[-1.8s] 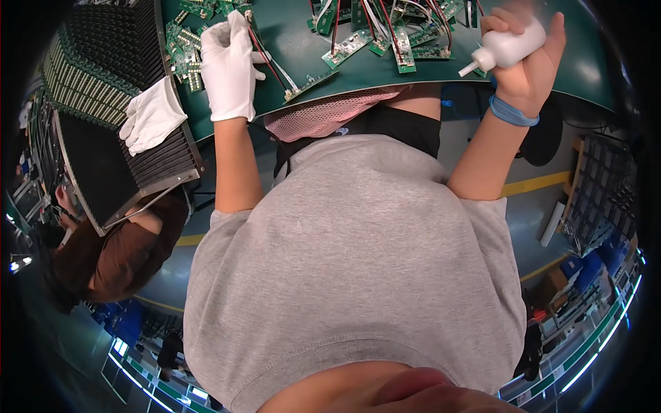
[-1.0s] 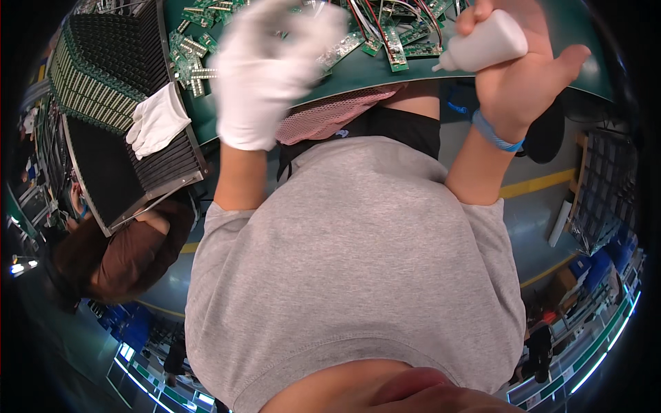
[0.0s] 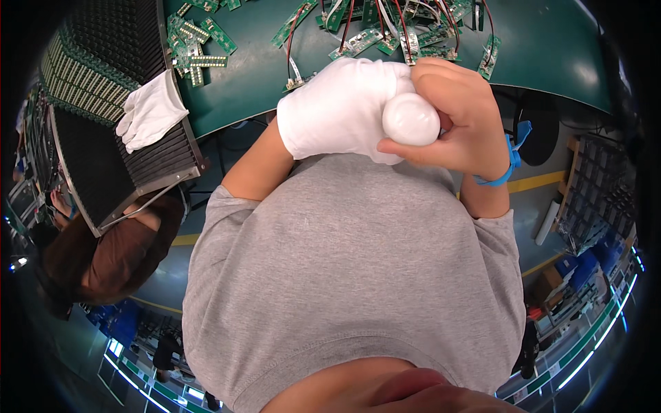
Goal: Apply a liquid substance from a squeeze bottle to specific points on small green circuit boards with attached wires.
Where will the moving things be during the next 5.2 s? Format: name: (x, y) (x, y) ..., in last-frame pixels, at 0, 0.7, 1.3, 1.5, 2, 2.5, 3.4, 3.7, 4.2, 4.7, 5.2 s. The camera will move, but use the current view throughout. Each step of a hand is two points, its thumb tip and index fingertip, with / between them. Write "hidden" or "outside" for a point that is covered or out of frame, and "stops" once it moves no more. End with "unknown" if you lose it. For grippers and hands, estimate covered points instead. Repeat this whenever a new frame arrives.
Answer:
white squeeze bottle: (411, 120) (432, 83) (425, 80) (432, 81) (427, 87) (486, 48) (447, 62) (440, 60) (438, 68) (451, 89) (456, 91)
left hand: (406, 152)/(414, 108) (411, 119)/(412, 90) (425, 87)/(413, 81) (431, 85)/(415, 82) (424, 86)/(396, 84) (333, 39)/(346, 32) (452, 57)/(448, 50) (448, 61)/(449, 56) (433, 74)/(425, 59) (438, 121)/(426, 100) (443, 117)/(443, 105)
right hand: (386, 146)/(427, 111) (407, 104)/(406, 88) (427, 83)/(394, 71) (434, 130)/(397, 73) (404, 100)/(398, 76) (488, 36)/(479, 61) (447, 56)/(453, 100) (435, 55)/(446, 111) (418, 73)/(429, 79) (485, 60)/(442, 79) (504, 55)/(447, 81)

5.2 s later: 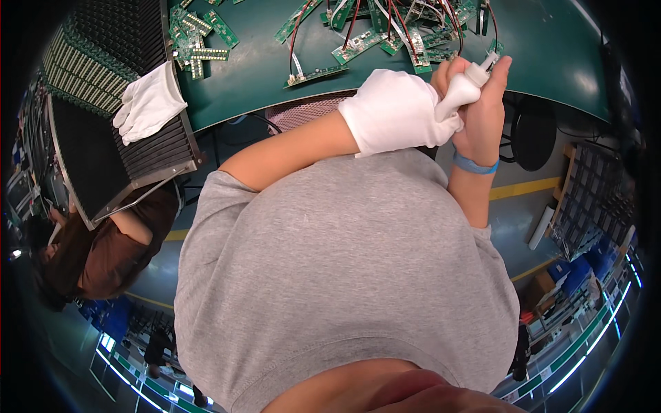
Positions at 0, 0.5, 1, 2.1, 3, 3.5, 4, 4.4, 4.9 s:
white squeeze bottle: (459, 94) (465, 107) (465, 112) (451, 76) (522, 70) (559, 83) (595, 156) (580, 174) (565, 168)
green wired circuit board assembly: (299, 50) (299, 50) (299, 50) (299, 50) (315, 63) (307, 52) (463, 97) (478, 98) (483, 100)
left hand: (444, 119)/(445, 107) (443, 119)/(419, 117) (436, 126)/(414, 121) (447, 111)/(417, 95) (309, 29)/(285, 33) (293, 37)/(278, 25) (468, 95)/(439, 56) (489, 115)/(458, 87) (489, 119)/(447, 101)
right hand: (507, 60)/(450, 83) (488, 61)/(463, 100) (491, 67)/(464, 108) (467, 76)/(435, 63) (545, 88)/(528, 57) (587, 90)/(575, 76) unknown

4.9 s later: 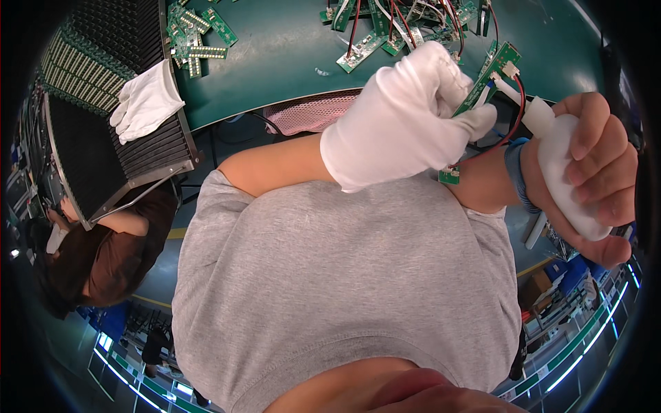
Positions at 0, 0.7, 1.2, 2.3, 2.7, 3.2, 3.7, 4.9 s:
white squeeze bottle: (565, 171) (545, 163) (540, 156) (508, 57) (550, 82) (504, 125) (554, 126) hidden
green wired circuit board assembly: (483, 101) (478, 88) (476, 84) (460, 46) (497, 45) (453, 44) (411, 68) (426, 100)
left hand: (490, 121)/(448, 102) (479, 102)/(448, 93) (471, 100)/(440, 91) (407, 7)/(425, 38) (423, 14)/(453, 49) outside outside/(413, 4) (434, 39)/(432, 30)
right hand: (614, 258)/(591, 215) (585, 278)/(570, 209) (589, 264)/(570, 194) (520, 4)/(496, 30) (593, 77)/(553, 36) (544, 106)/(502, 101) unknown

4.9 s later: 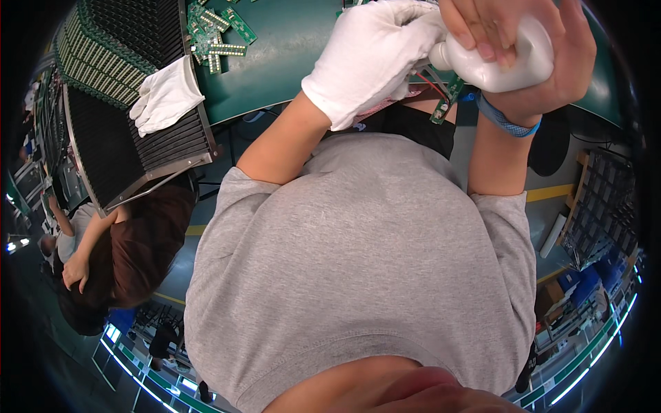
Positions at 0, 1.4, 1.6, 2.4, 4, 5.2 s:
white squeeze bottle: hidden (551, 139) (536, 124) (519, 113) (544, 144) (557, 139)
green wired circuit board assembly: hidden hidden hidden outside (535, 15) (474, 130)
green wired circuit board assembly: (504, 36) (504, 36) (504, 36) (507, 40) (486, 12) hidden

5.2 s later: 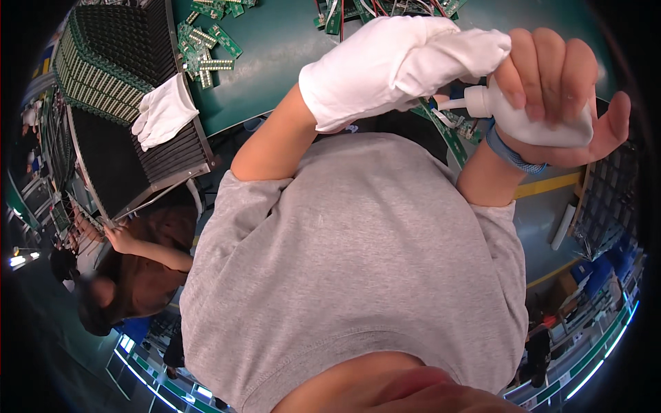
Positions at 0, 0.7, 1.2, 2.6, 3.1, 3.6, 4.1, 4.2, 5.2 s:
white squeeze bottle: (537, 117) (533, 101) (526, 95) (532, 113) (506, 96) (505, 97) (473, 103) (517, 113) (494, 61)
green wired circuit board assembly: (449, 119) (449, 114) (451, 118) (433, 50) (456, 46) (468, 40) (383, 13) (350, 14) (436, 82)
left hand: (468, 63)/(469, 67) (478, 56)/(481, 61) (493, 46)/(486, 73) outside outside (430, 1)/outside outside outside (449, 22)/(462, 9)
right hand: (624, 130)/(579, 130) (612, 82)/(574, 106) (603, 68)/(567, 95) (585, 101)/(512, 12) (550, 52)/(515, 53) (550, 43)/(524, 53) (506, 41)/(461, 52) (571, 57)/(539, 88) unknown

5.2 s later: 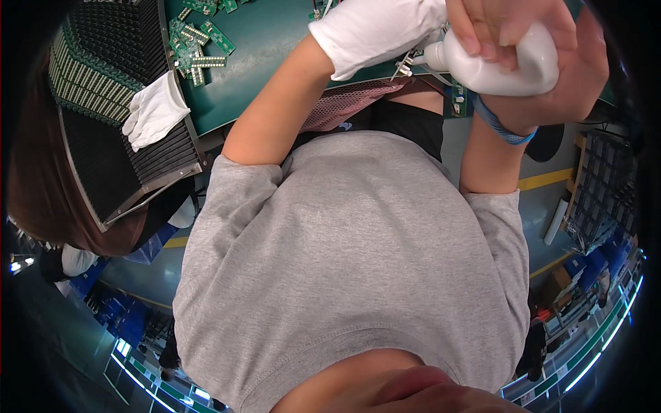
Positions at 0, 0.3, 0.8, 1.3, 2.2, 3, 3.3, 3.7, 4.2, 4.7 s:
white squeeze bottle: (498, 62) (489, 62) (566, 74) (556, 129) (530, 103) (518, 106) (515, 111) (520, 118) (615, 137) (575, 77)
green wired circuit board assembly: (434, 81) (427, 78) (440, 55) hidden hidden hidden hidden hidden hidden hidden
green wired circuit board assembly: hidden hidden hidden hidden outside outside outside hidden (454, 61) (426, 81)
left hand: (448, 21)/(461, 8) (456, 32)/(462, 18) (471, 3)/outside unknown

